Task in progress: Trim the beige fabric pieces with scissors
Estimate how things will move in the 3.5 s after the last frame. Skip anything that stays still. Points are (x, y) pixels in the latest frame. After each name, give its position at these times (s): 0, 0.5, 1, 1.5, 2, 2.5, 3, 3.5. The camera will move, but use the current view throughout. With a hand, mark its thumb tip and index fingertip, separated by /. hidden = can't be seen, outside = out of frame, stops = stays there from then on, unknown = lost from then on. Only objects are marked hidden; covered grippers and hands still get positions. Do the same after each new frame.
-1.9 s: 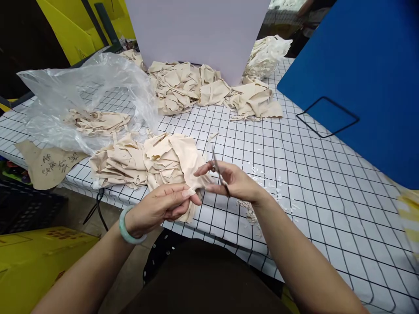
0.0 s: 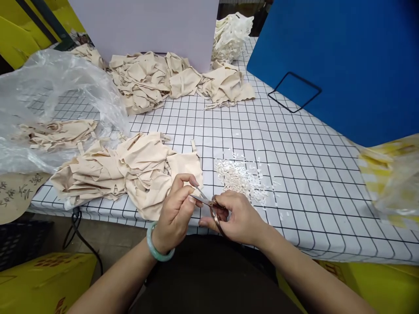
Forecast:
metal scissors: (209, 203) (211, 203) (243, 206) (208, 145) (228, 94) (195, 174) (199, 160) (206, 190)
beige fabric piece with straps: (185, 170) (187, 169) (197, 171) (190, 184) (187, 176) (176, 185) (179, 184) (178, 195)
left hand: (194, 193)/(201, 209) (198, 197)/(206, 211) (235, 194)/(236, 209) (200, 216)/(195, 216) (169, 159)/(186, 179) (177, 180)/(183, 187) (161, 180)/(171, 193) (174, 180)/(184, 194)
right hand: (197, 221)/(223, 220) (197, 220)/(227, 220) (231, 212)/(251, 225) (204, 157)/(211, 156) (189, 132)/(205, 126) (181, 183)/(187, 174) (180, 176)/(183, 167) (185, 202)/(194, 195)

